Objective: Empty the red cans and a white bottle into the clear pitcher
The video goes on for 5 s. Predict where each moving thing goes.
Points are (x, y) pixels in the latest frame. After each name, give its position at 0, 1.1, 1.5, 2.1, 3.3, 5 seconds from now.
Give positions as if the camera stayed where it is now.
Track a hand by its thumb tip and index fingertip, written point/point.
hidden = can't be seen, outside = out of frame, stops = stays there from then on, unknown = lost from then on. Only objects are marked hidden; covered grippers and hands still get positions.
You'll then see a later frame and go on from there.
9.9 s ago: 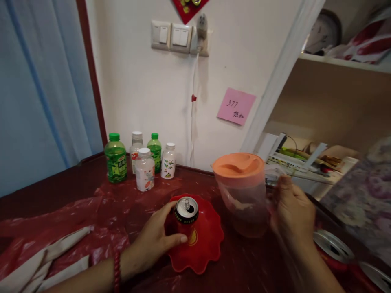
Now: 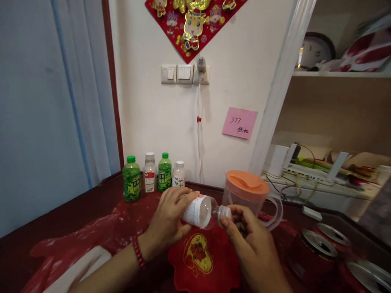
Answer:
clear pitcher with orange lid: (246, 199) (246, 199) (246, 199) (246, 199) (247, 204) (258, 199)
white bottle with pink label: (202, 212) (191, 213) (196, 220) (203, 229) (200, 228) (201, 226)
white bottle cap: (224, 216) (245, 213) (247, 225) (258, 265) (262, 269) hidden
left hand: (187, 217)/(200, 194) (198, 229)/(199, 193) unknown
right hand: (223, 215)/(223, 214) (243, 220)/(244, 202) (245, 235)/(238, 220) (275, 276)/(260, 266) (280, 202)/(281, 219) (266, 164)/(276, 171)

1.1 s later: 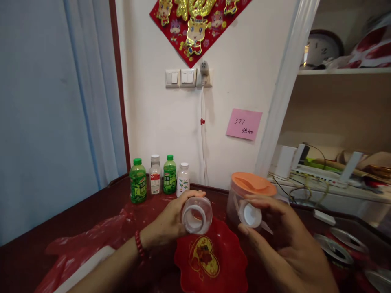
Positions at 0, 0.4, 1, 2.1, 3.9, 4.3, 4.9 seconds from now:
clear pitcher with orange lid: (250, 199) (250, 199) (250, 199) (254, 206) (265, 201) stops
white bottle with pink label: (196, 214) (201, 221) (208, 231) (205, 229) stops
white bottle cap: (250, 215) (253, 227) (266, 269) (270, 273) hidden hidden hidden
right hand: (249, 222)/(250, 203) (251, 237)/(244, 222) (284, 282)/(269, 270) (288, 205)/(289, 222) (272, 165)/(283, 172) (270, 162)/(284, 170) (268, 161)/(279, 169)

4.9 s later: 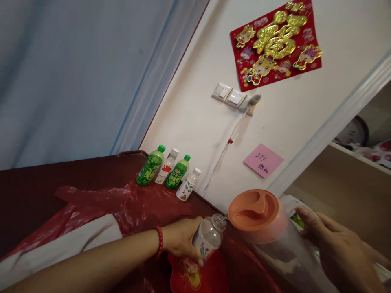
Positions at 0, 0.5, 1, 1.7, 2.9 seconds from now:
right hand: (296, 208)/(295, 218) (297, 206)/(296, 217) (298, 206)/(296, 217) (300, 207)/(298, 219) (304, 206)/(300, 214)

